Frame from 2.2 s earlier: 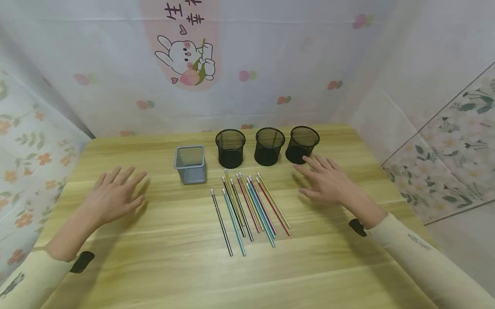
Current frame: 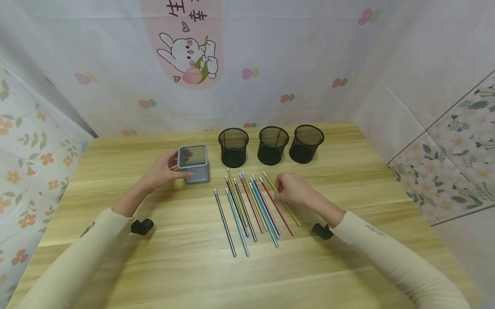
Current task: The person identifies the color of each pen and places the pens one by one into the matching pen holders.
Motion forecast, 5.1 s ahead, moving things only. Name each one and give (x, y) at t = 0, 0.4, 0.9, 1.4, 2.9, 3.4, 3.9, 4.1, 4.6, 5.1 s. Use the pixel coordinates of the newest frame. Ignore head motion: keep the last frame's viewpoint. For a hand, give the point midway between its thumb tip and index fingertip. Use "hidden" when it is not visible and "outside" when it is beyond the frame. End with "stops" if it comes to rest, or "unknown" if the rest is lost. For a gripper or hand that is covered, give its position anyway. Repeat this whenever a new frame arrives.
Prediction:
yellow pencil: (282, 199) (288, 196) (295, 187) (296, 181) (298, 157) (301, 151) (303, 150) (303, 151) (302, 148) (305, 140)
right hand: (281, 194) (287, 190) (296, 182) (298, 175) (302, 156) (306, 148) (306, 147) (306, 147) (305, 146) (308, 139)

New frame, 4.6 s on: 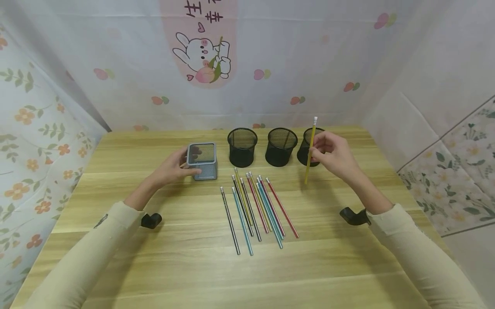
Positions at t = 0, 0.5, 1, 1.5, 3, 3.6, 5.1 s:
yellow pencil: (311, 150) (314, 142) (326, 136) (337, 123) (331, 129) (325, 139) (318, 136)
right hand: (314, 148) (318, 142) (330, 135) (340, 122) (337, 128) (336, 135) (318, 147)

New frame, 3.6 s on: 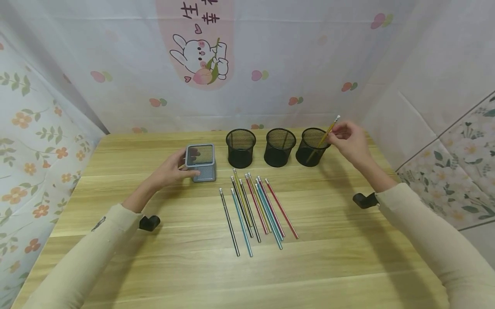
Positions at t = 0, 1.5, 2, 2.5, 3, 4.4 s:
right hand: (334, 134) (316, 147) (305, 158) (298, 166) (289, 181) (281, 199)

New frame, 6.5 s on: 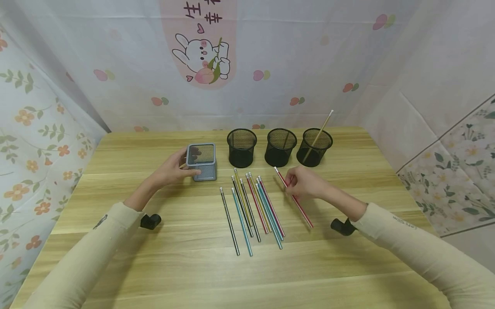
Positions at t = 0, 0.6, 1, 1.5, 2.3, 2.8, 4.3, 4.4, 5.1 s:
red pencil: (294, 197) (295, 190) (294, 183) (296, 171) (302, 151) (307, 131) (300, 117) (298, 120) (288, 135)
right hand: (292, 189) (292, 182) (292, 175) (296, 165) (303, 148) (311, 126) (303, 113) (302, 115) (292, 131)

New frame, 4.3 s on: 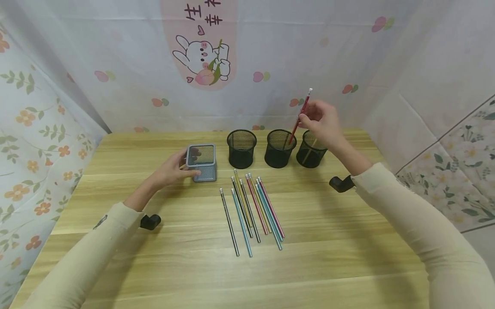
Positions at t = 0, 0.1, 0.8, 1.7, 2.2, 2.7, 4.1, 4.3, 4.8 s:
red pencil: (299, 118) (298, 121) (288, 136) (280, 138) stops
right hand: (303, 114) (301, 116) (291, 132) (289, 137) (294, 137) (296, 139) (292, 154) (288, 159) (285, 166)

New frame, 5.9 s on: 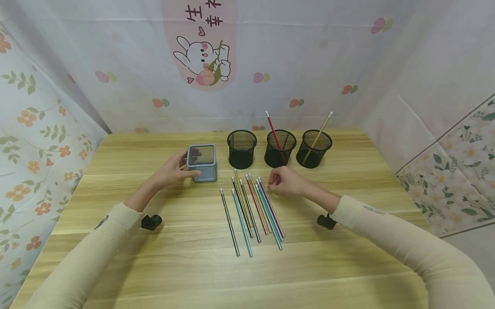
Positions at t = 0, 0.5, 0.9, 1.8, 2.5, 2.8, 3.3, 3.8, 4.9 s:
red pencil: (271, 208) (271, 208) (274, 206) (279, 208) (287, 202) (290, 198) (293, 194) (294, 193) (292, 181)
right hand: (272, 188) (269, 191) (269, 192) (273, 193) (280, 188) (282, 186) (285, 179) (285, 178) (286, 168)

